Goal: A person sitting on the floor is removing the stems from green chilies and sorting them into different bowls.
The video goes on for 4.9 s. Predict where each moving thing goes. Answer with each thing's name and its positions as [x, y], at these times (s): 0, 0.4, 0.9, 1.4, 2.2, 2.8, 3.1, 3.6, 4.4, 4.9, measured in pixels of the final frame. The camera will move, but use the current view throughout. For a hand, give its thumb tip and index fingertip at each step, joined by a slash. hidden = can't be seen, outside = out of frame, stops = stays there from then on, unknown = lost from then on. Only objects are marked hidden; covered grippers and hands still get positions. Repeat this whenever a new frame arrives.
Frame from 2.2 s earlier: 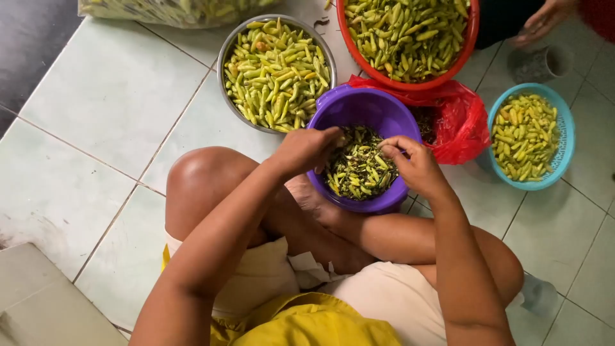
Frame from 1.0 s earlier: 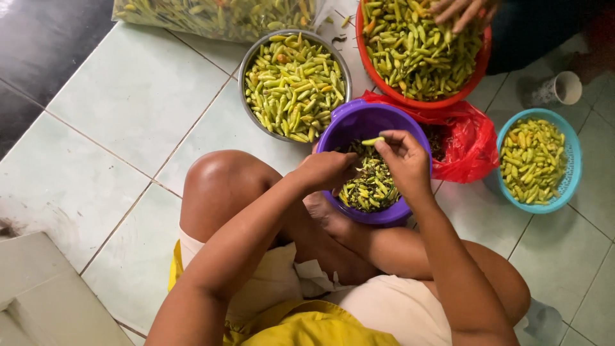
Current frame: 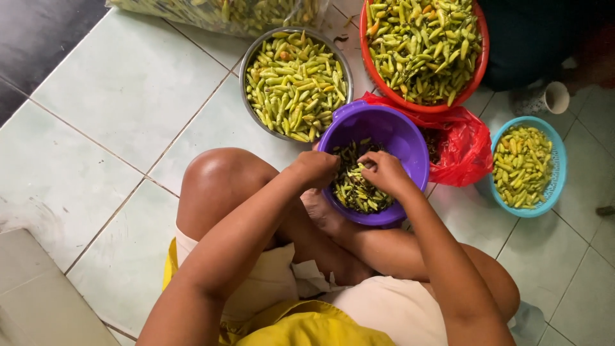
green chili: [363, 166] [363, 172] [361, 168] [352, 121] hidden hidden hidden hidden hidden hidden
left hand: [337, 182]/[332, 173] [364, 187]/[361, 188] [359, 180]/[355, 187] [345, 182]/[340, 181] [328, 194]/[324, 184] [330, 187]/[324, 186] [329, 186]/[323, 186] [336, 184]/[334, 182] [349, 178]/[348, 177] [362, 181]/[359, 187]
right hand: [365, 171]/[361, 162] [372, 172]/[373, 164] [366, 168]/[366, 160] [361, 117]/[361, 110] [362, 178]/[369, 160] [372, 178]/[372, 159] [364, 175]/[360, 159] [380, 183]/[374, 175] [362, 182]/[361, 180] [379, 182]/[377, 183]

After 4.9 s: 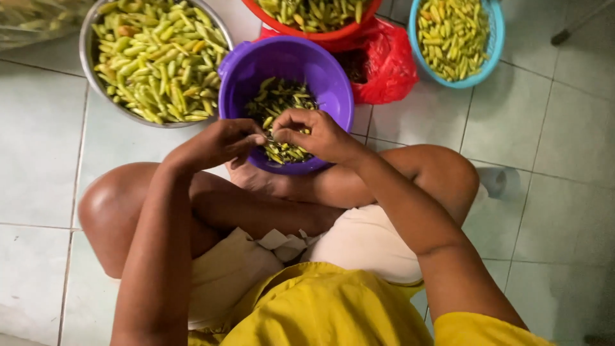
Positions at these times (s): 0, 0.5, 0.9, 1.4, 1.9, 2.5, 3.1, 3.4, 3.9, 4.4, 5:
green chili: hidden hidden [267, 125] [255, 110] hidden hidden hidden hidden hidden hidden hidden
green chili: hidden hidden hidden hidden hidden hidden [300, 117] [299, 114] [288, 109] [275, 112] [275, 125]
left hand: [261, 139]/[265, 146] [196, 81]/[200, 83] [162, 72]/[162, 61] [238, 102]/[239, 94] [172, 78]/[139, 36] [182, 88]/[169, 49] [217, 103]/[221, 87] [226, 109]/[229, 94] [243, 120]/[253, 106] [271, 130]/[272, 119] [275, 141]/[276, 144]
right hand: [274, 134]/[274, 135] [296, 125]/[292, 109] [272, 124]/[273, 117] [268, 111]/[260, 100] [209, 81]/[197, 64] [271, 106]/[273, 93] [300, 125]/[296, 108] [299, 121]/[295, 105] [292, 109]/[292, 98] [278, 110]/[282, 102] [281, 125]/[285, 118]

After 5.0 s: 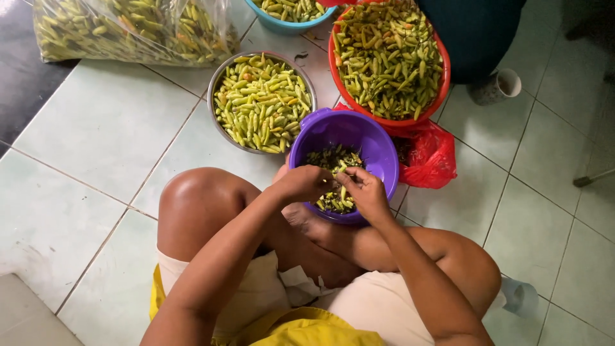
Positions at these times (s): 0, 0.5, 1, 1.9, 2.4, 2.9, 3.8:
green chili: hidden hidden hidden [364, 167] [350, 159] [343, 163] hidden
left hand: [332, 187]/[329, 191] [328, 180]/[329, 179] [330, 178]/[337, 173] [272, 118]/[263, 88] [344, 164]/[348, 155] [339, 169]/[344, 159] [306, 145]/[299, 114]
right hand: [341, 176]/[344, 172] [338, 181]/[338, 176] [336, 183]/[340, 185] [361, 171]/[366, 159] [358, 158]/[362, 155] [350, 164]/[351, 162] [345, 178]/[344, 170]

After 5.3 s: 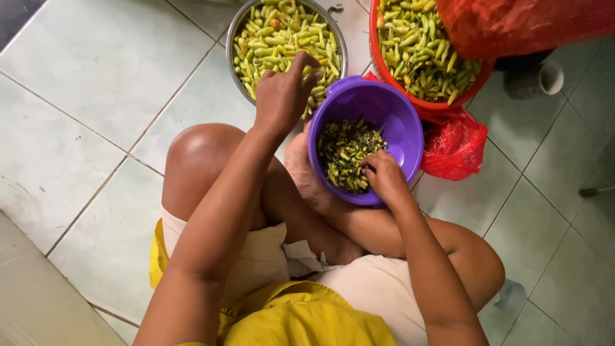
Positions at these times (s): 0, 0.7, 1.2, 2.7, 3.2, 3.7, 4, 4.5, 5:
green chili: hidden hidden hidden [367, 148] [368, 142] [378, 139] [375, 143] [375, 150] [373, 150]
left hand: [319, 74]/[314, 68] [369, 141]/[369, 129] [370, 147]/[369, 144] [366, 136]/[365, 133] [371, 134]/[369, 132] [378, 131]/[374, 133] [380, 135]/[380, 138] [380, 145]/[380, 150] [377, 142]/[377, 146]
right hand: [364, 171]/[361, 164] [380, 153]/[381, 149] [381, 155]/[380, 152] [375, 156]/[375, 145] [370, 146]/[373, 136] [381, 141]/[374, 144] [384, 143]/[379, 147] [381, 152]/[380, 158] [383, 164]/[386, 154]

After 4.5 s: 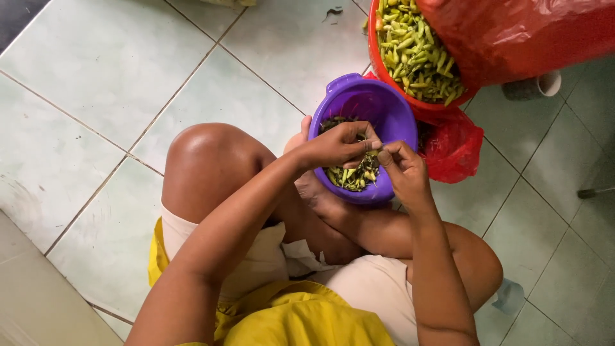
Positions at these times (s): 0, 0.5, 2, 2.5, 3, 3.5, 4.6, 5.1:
green chili: hidden hidden [370, 159] [368, 149] [369, 130] hidden hidden hidden
green chili: hidden hidden hidden hidden [360, 150] [380, 142] hidden hidden
left hand: [377, 145]/[377, 150] [375, 141]/[375, 146] [375, 167]/[373, 174] [376, 155]/[373, 166] [374, 137]/[371, 148] [385, 152]/[379, 163] [356, 181]/[351, 185] [353, 177]/[348, 180]
right hand: [379, 152]/[378, 158] [382, 164]/[384, 154] [377, 159]/[380, 152] [380, 151]/[380, 141] [356, 159]/[362, 154] [392, 141]/[391, 137] [361, 163]/[357, 164] [351, 132]/[353, 123]

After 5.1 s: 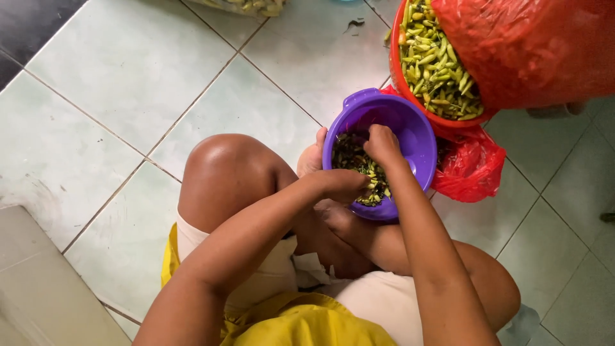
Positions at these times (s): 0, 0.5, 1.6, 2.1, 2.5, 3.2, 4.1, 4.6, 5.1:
green chili: hidden hidden hidden hidden [386, 163] [347, 101] [284, 100] stops
green chili: hidden hidden hidden hidden hidden hidden [384, 157] [390, 161] [333, 94]
left hand: [368, 191]/[363, 192] [379, 170]/[380, 174] [344, 108]/[351, 63] [361, 141]/[369, 104] [391, 167]/[387, 163] [346, 110]/[344, 98] [383, 160]/[383, 156] [394, 159]/[384, 160] [347, 94]/[338, 90]
right hand: [367, 144]/[370, 134] [388, 162]/[385, 171] [364, 122]/[363, 116] [372, 151]/[372, 143] [396, 168]/[391, 162] [389, 159]/[376, 142] [394, 164]/[395, 155] [398, 163]/[395, 165] [361, 164]/[368, 157]

